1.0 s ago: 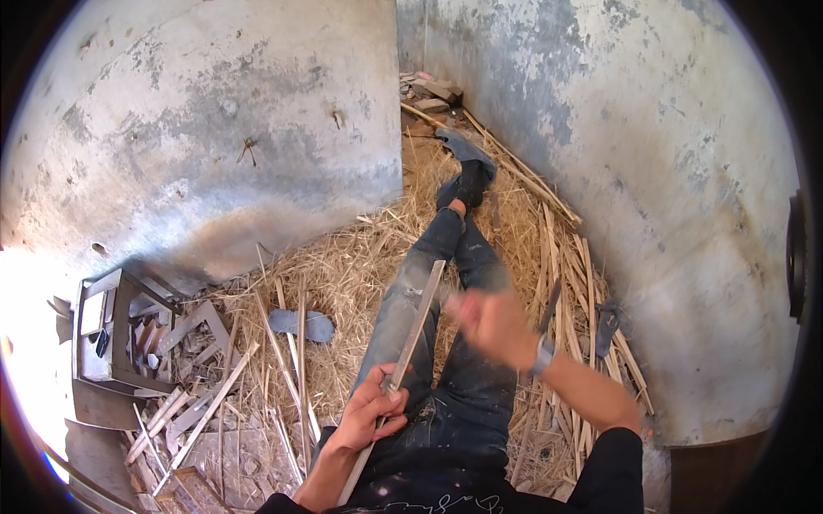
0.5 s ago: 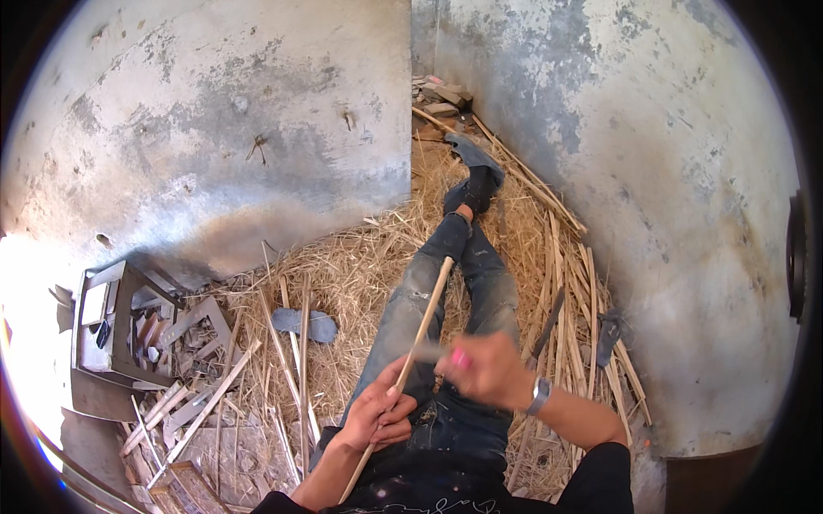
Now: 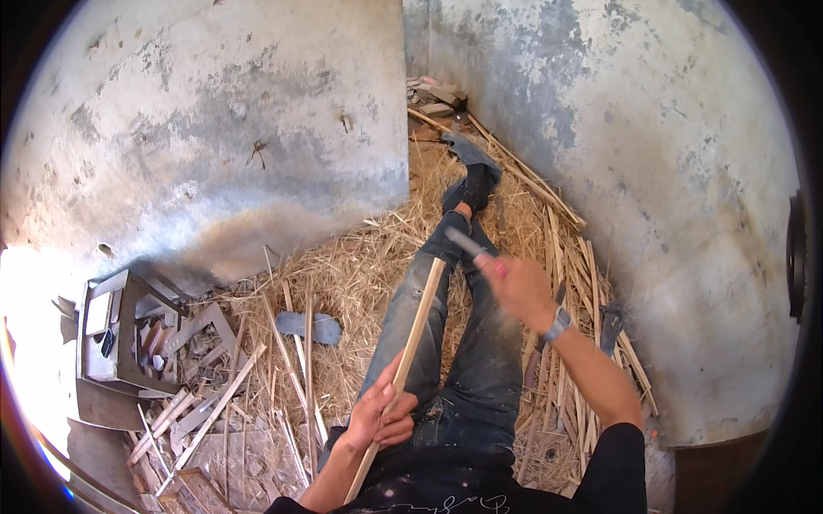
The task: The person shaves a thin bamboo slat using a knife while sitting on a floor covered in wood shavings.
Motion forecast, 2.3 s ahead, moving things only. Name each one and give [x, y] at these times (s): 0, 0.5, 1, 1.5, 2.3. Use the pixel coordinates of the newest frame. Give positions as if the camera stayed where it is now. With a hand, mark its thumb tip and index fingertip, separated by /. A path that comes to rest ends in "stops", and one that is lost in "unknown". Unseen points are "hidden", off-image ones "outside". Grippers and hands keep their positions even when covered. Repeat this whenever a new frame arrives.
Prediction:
knife with pink handle: [478, 256] [438, 367] [452, 324] [448, 318] [459, 320]
left hand: [388, 382]/[407, 351] [401, 375]/[427, 369] [399, 377]/[423, 392] [397, 377]/[420, 392] [380, 360]/[402, 378]
right hand: [471, 283]/[492, 298] [437, 371]/[463, 372] [436, 353]/[460, 353] [437, 333]/[467, 336] [455, 323]/[479, 341]

